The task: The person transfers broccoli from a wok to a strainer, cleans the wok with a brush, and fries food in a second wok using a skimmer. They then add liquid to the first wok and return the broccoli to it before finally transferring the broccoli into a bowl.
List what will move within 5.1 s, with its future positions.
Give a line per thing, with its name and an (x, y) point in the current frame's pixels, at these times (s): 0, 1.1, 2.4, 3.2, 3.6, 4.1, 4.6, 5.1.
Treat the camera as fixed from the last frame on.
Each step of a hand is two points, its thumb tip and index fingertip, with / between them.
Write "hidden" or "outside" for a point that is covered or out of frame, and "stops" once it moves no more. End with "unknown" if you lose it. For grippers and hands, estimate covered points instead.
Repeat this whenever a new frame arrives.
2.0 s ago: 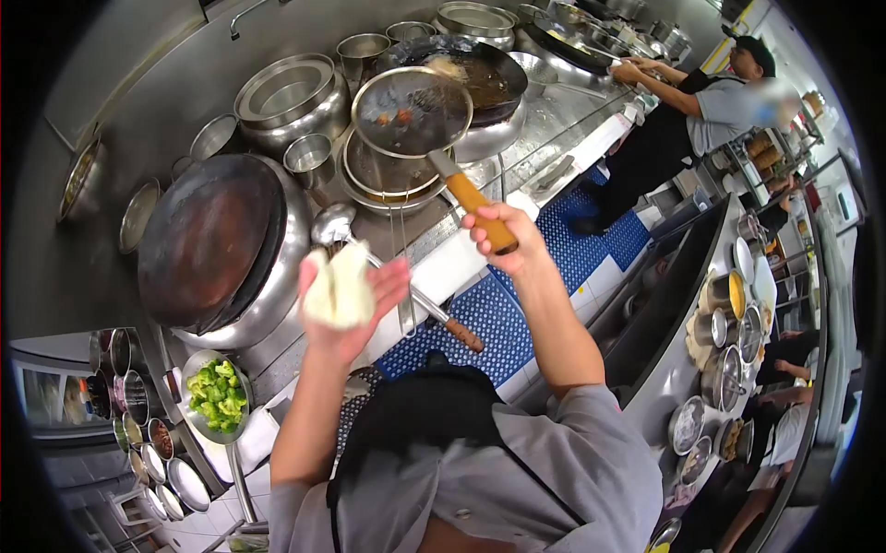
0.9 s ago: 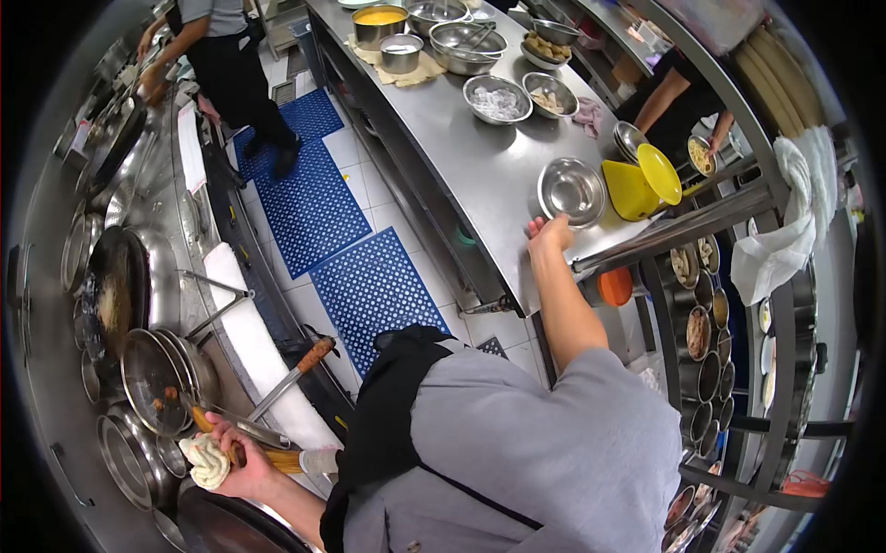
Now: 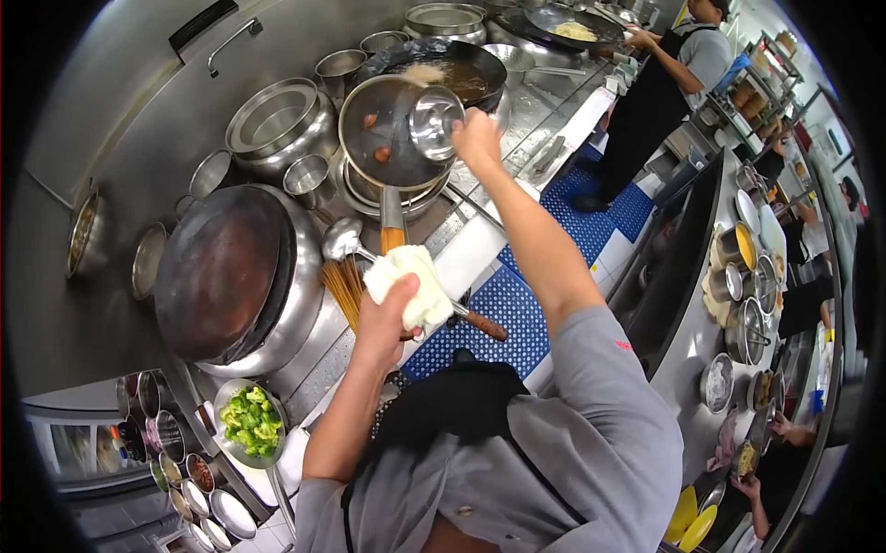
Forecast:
folded white cloth: (411, 286) (438, 242) (349, 436) (274, 487) (298, 528) (276, 473) (319, 413) (332, 400)
small steel bowl: (436, 123) (692, 405) hidden hidden hidden hidden hidden hidden
steel ladle with wooden grip: (371, 257) (371, 257) (408, 268) (124, 197) (103, 212) (119, 198) (287, 261) (283, 279)
fried food pieces: (377, 138) (685, 417) hidden hidden hidden hidden hidden hidden
left hand: (410, 273)/(416, 269) (442, 216)/(474, 222) (328, 440)/(337, 418) (253, 511)/(252, 482) (278, 541)/(276, 525) (250, 493)/(253, 469) (307, 444)/(287, 421) (331, 416)/(298, 400)
right hand: (459, 123)/(466, 123) (672, 412)/(668, 412) (464, 327)/(465, 310) (109, 300)/(107, 285) (81, 276)/(83, 275) (80, 275)/(82, 283) (256, 340)/(257, 336) (300, 337)/(294, 312)

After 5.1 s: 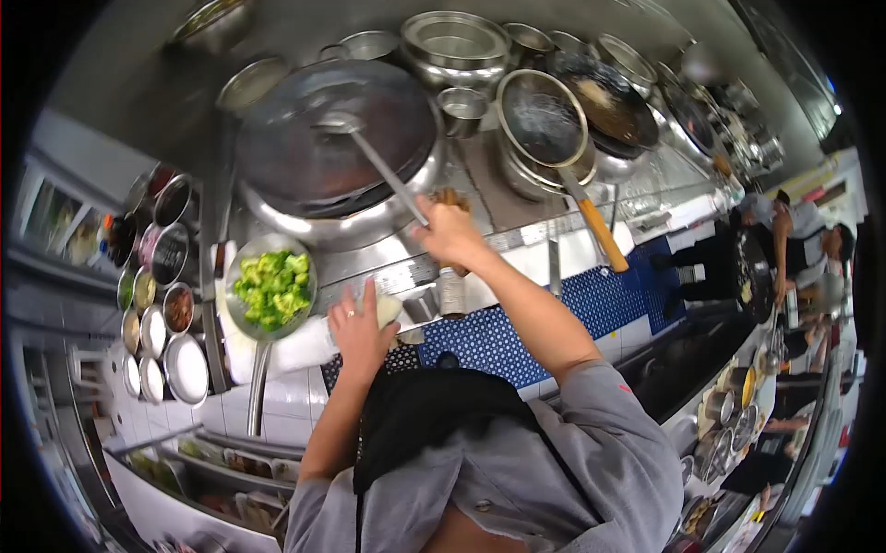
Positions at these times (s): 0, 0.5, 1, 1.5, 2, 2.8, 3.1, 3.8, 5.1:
steel ladle with wooden grip: (388, 176) (401, 182) (394, 179) (400, 179) (228, 265) (110, 222) (125, 211) (113, 213) (140, 333)
left hand: (388, 323)/(371, 289) (467, 336)/(462, 306) (449, 367)/(445, 340) (333, 433)/(328, 434) (290, 424)/(288, 418) (168, 414)/(163, 411) (144, 398)/(135, 394) (162, 431)/(157, 428) (182, 417)/(177, 412)
right hand: (419, 231)/(423, 206) (431, 250)/(435, 224) (425, 256)/(428, 232) (426, 247)/(419, 235) (325, 340)/(322, 304) (130, 238)/(134, 238) (133, 230)/(140, 222) (113, 212)/(116, 214) (185, 347)/(167, 351)

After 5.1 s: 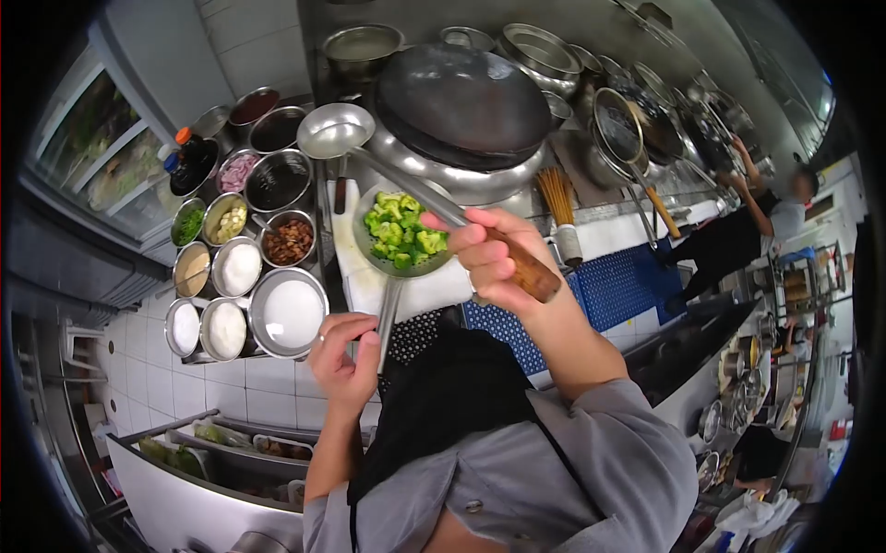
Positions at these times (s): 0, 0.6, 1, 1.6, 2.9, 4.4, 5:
steel ladle with wooden grip: (408, 187) (562, 157) (579, 107) (607, 97) (357, 308) (383, 315) (382, 322)
left hand: (374, 333)/(371, 325) (530, 183)/(519, 145) (531, 167)/(524, 141) (391, 272)/(374, 246) (304, 350)/(275, 357) (306, 351)/(278, 357) (311, 360)/(287, 363)
right hand: (479, 212)/(429, 221) (570, 188)/(571, 194) (590, 170)/(585, 152) (636, 162)/(616, 149) (446, 319)/(424, 293) (461, 322)/(436, 310) (450, 316)/(435, 331)

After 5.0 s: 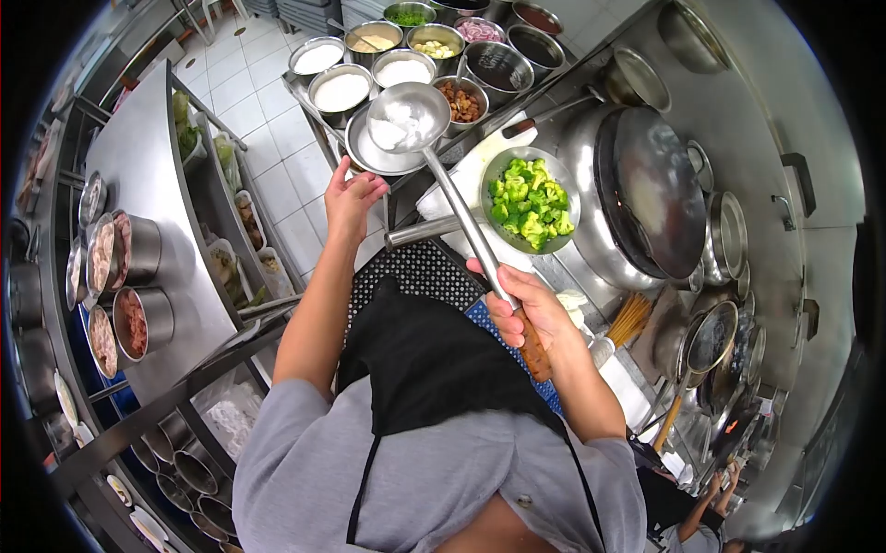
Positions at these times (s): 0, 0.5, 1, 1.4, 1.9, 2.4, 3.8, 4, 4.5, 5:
folded white cloth: (570, 310) (570, 310) (570, 310) (570, 310) (570, 310) (570, 310) (588, 307) (588, 295) (581, 302) (591, 303)
steel ladle with wooden grip: (458, 210) (456, 215) (498, 226) (720, 261) (745, 278) (744, 281) (687, 271) stops
left hand: (366, 178)/(346, 161) (352, 175)/(340, 160) (334, 150)/(324, 135) (442, 137)/(437, 111) (511, 246)/(507, 223) (548, 249)/(545, 220) (596, 317)/(597, 283) (601, 303)/(596, 277) (600, 297)/(596, 289) (608, 297)/(604, 290)
right hand: (504, 269)/(477, 266) (489, 294)/(471, 271) (523, 308)/(496, 286) (707, 312)/(695, 284) (742, 276)/(740, 282) (736, 282)/(735, 287) (689, 293)/(683, 297) (685, 290)/(678, 293) stops

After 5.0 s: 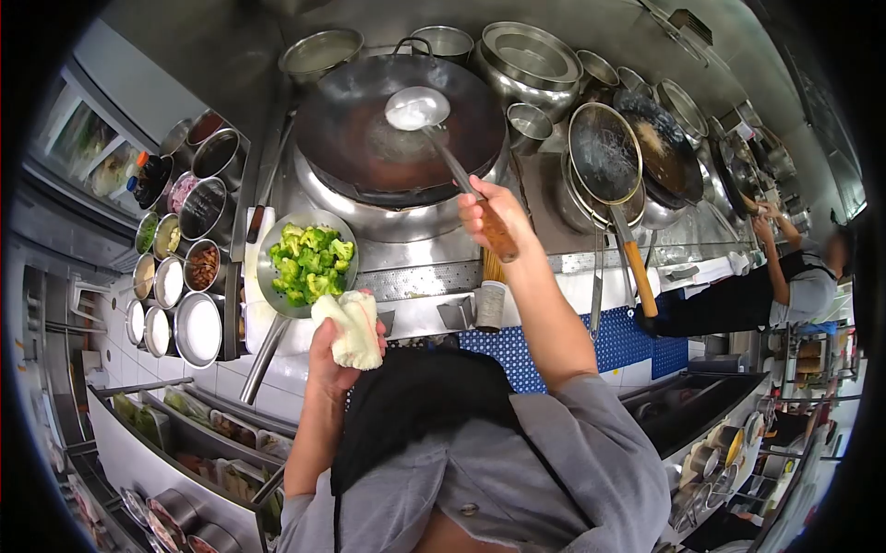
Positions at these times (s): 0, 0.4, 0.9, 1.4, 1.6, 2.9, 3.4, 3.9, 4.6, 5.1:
folded white cloth: (350, 329) (350, 326) (345, 329) (336, 323) (337, 312) (386, 199) (384, 203) (272, 329) (313, 393) (315, 281)
steel ladle with wooden grip: (447, 162) (442, 161) (443, 162) (439, 173) (453, 164) (432, 184) (437, 161) (444, 172) (435, 159) (474, 177)
perforated steel strainer: (306, 270) (306, 270) (306, 270) (306, 270) (306, 270) (306, 270) (306, 270) (306, 270) (308, 276) (307, 148)
broccoli florets: (310, 263) (310, 263) (310, 263) (310, 263) (310, 263) (310, 263) (310, 263) (310, 263) (311, 268) (308, 143)
left hand: (334, 324)/(367, 295) (342, 325)/(368, 293) (334, 327)/(366, 294) (323, 316)/(352, 293) (329, 302)/(355, 285) (376, 171)/(394, 182) (380, 180)/(391, 189) (274, 325)/(256, 316) (308, 396)/(308, 373) (327, 287)/(322, 259)
right hand: (470, 180)/(462, 189) (468, 174)/(471, 198) (453, 184)/(452, 191) (459, 213)/(457, 210) (450, 198)/(451, 195) (433, 222)/(443, 198) (440, 187)/(448, 169) (430, 213)/(445, 189) (429, 196)/(443, 175) (475, 233)/(489, 204)

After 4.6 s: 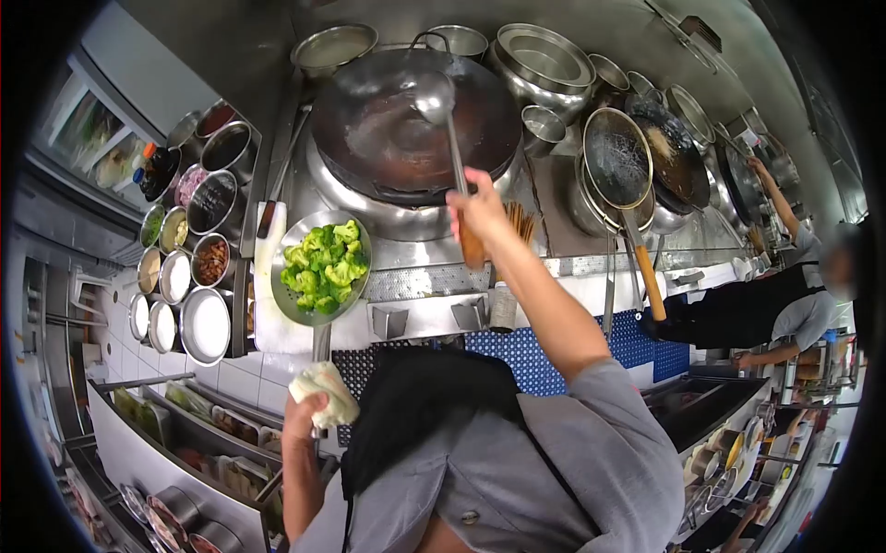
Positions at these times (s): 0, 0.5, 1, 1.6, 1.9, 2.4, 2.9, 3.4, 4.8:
folded white cloth: (325, 393) (337, 280) (375, 191) (332, 254) (359, 216) (289, 312) (298, 365) (279, 363) (394, 198)
steel ladle with wooden grip: (455, 159) (494, 178) (508, 191) (493, 173) (419, 167) (485, 181) (454, 105) outside (472, 156)
perforated steel strainer: (321, 274) (346, 141) (393, 72) (325, 112) (354, 85) (250, 174) (294, 250) stops
broccoli florets: (324, 265) (329, 138) (423, 132) stops
left hand: (322, 396)/(321, 372) (348, 285)/(343, 257) (382, 201)/(362, 177) (342, 255)/(332, 233) (368, 220)/(353, 203) (291, 320)/(285, 295) (295, 369)/(299, 347) (281, 364)/(273, 350) (396, 177)/(403, 181)
right hand: (449, 196)/(462, 176) (493, 234)/(507, 205) (511, 263)/(513, 239) (502, 255)/(506, 227) (462, 253)/(468, 211) (499, 268)/(510, 234) (466, 196)/(477, 160) outside (487, 214)/(496, 187)

